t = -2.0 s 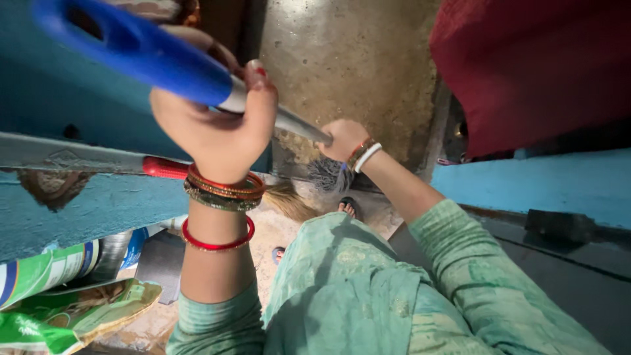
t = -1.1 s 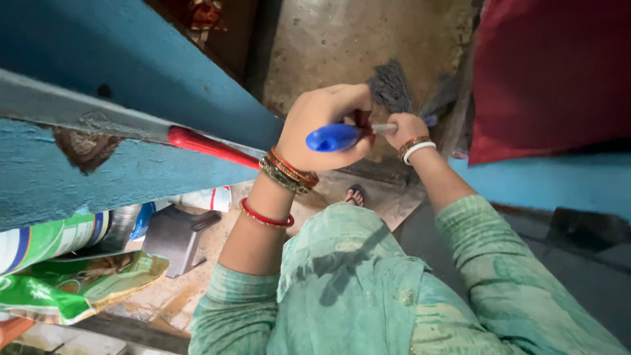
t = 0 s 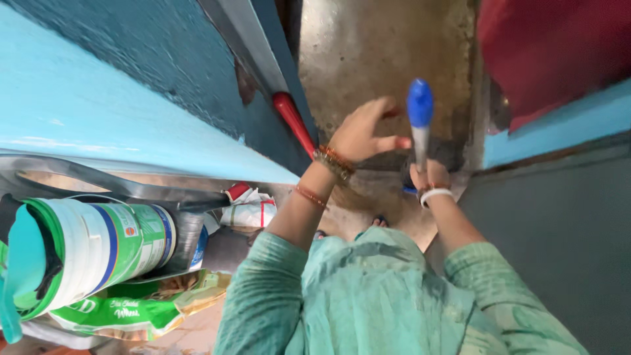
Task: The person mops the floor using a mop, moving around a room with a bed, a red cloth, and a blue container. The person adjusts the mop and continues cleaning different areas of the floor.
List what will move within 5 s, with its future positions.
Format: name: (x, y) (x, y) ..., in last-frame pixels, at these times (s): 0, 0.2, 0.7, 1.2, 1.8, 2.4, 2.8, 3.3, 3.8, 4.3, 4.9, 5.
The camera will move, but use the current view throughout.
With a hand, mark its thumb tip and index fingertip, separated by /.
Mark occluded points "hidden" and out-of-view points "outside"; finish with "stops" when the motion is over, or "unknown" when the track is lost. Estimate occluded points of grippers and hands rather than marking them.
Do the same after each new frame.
string mop with grey and blue handle: (422, 170) (437, 165) (446, 175) (436, 171) (412, 170) (413, 179) (415, 177) (436, 181) (392, 211) (351, 239) (422, 206) (432, 206)
grass broom with red handle: (315, 158) (315, 158) (319, 162) (321, 181) (246, 219) (204, 201) (218, 200) stops
left hand: (402, 141)/(388, 112) (349, 123)/(332, 125) (309, 122)/(292, 144) (309, 162)/(305, 156) (201, 210)/(195, 205) (128, 191)/(113, 189) (324, 204)/(325, 158) (484, 124)/(448, 143) (416, 231)/(381, 236) (395, 297)/(357, 285) (450, 202)/(418, 211) (456, 205)/(420, 209)
right hand: (414, 164)/(419, 167) (426, 164)/(431, 166) (432, 172)/(437, 174) (423, 169)/(429, 168) (399, 172)/(408, 170) (397, 178)/(406, 174) (399, 180)/(408, 177) (424, 180)/(428, 179) (386, 191)/(390, 192) (335, 213)/(339, 209) (408, 198)/(410, 200) (417, 197)/(419, 200)

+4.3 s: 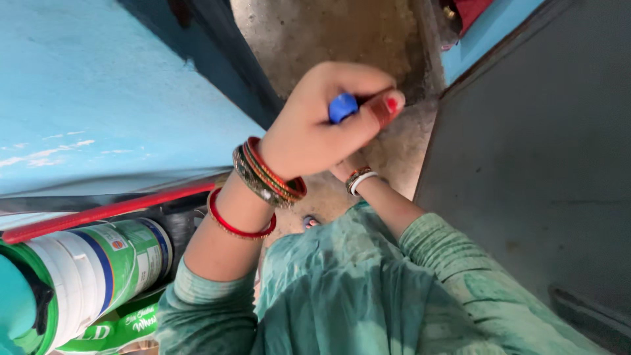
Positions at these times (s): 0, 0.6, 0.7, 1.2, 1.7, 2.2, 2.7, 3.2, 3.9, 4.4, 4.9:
string mop with grey and blue handle: (342, 153) (400, 103) (410, 100) (358, 130) (340, 144) (380, 131) (346, 141) (376, 157) (360, 123) (411, 126) (467, 88)
left hand: (395, 103)/(355, 125) (422, 21)/(395, 50) (428, 26)/(396, 53) (358, 59)/(344, 77) (346, 71)/(317, 85) (361, 165)/(344, 149) (349, 83)/(325, 99) (414, 147)/(404, 144) (369, 44)/(351, 64) (468, 123)/(430, 107) (495, 91)/(475, 86)
right hand: (322, 156)/(324, 152) (386, 120)/(389, 123) (394, 117)/(397, 120) (364, 147)/(363, 142) (342, 157)/(342, 155) (380, 138)/(378, 134) (343, 151)/(347, 146) (365, 146)/(364, 143) (359, 139)/(362, 136) (403, 106)/(403, 109) (523, 124)/(509, 118)

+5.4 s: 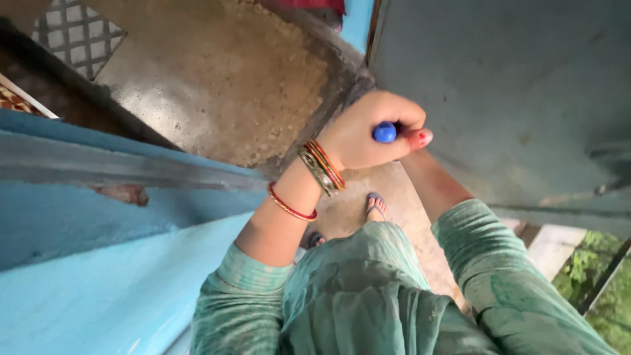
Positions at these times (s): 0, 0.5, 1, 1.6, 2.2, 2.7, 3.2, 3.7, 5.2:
string mop with grey and blue handle: (385, 136) (353, 185) (337, 186) (344, 189) (315, 199) (338, 179) (339, 196) (293, 206) (346, 207)
left hand: (429, 137)/(395, 133) (474, 175)/(410, 171) (434, 160)/(397, 162) (367, 173)/(355, 178) (345, 190)/(342, 192) (349, 153)/(347, 160) (364, 174)/(357, 178) (324, 185)/(322, 186) (357, 212)/(357, 212)
right hand: (448, 126)/(407, 129) (337, 157)/(346, 149) (312, 181)/(317, 158) (338, 191)/(343, 184) (289, 193)/(289, 180) (330, 177)/(327, 164) (342, 149)/(368, 153) (314, 157)/(311, 165) (337, 203)/(340, 194)

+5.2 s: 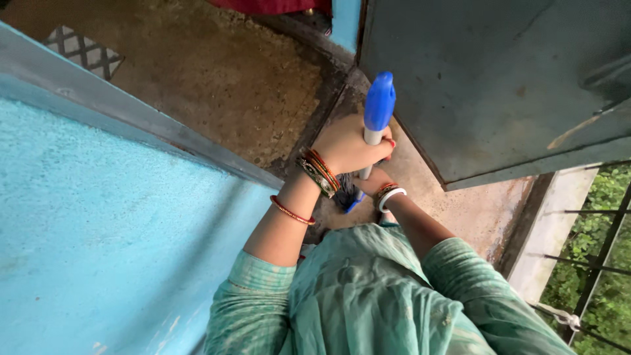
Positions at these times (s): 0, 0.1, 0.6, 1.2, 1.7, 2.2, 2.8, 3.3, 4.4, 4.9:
string mop with grey and blue handle: (367, 170) (373, 169) (391, 140) (464, 89) (407, 66) (357, 69) outside outside outside outside
left hand: (390, 144)/(388, 149) (396, 142)/(396, 145) (390, 24)/(378, 45) (374, 131)/(367, 126) (378, 127)/(376, 114) (345, 94)/(343, 92) (261, 9)/(259, 19) outside outside outside
right hand: (353, 179)/(354, 172) (361, 177)/(364, 171) (385, 151)/(390, 154) (502, 24)/(472, 44) (422, 37)/(405, 45) (337, 70)/(332, 77) outside outside outside outside

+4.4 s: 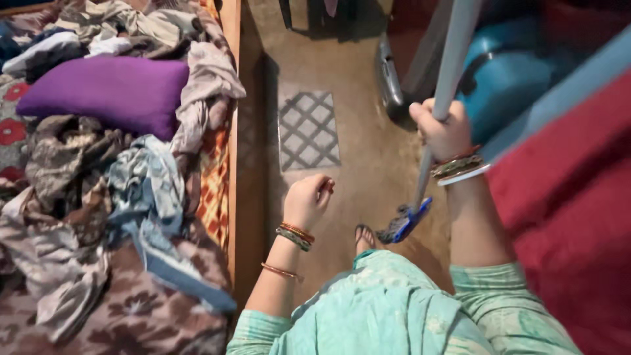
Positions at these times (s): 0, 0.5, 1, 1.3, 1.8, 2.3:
string mop with grey and blue handle: (439, 118) outside outside outside outside outside
left hand: (330, 186)/(330, 186) (280, 37)/(281, 40) outside outside outside outside
right hand: (414, 109)/(420, 129) outside outside outside outside outside

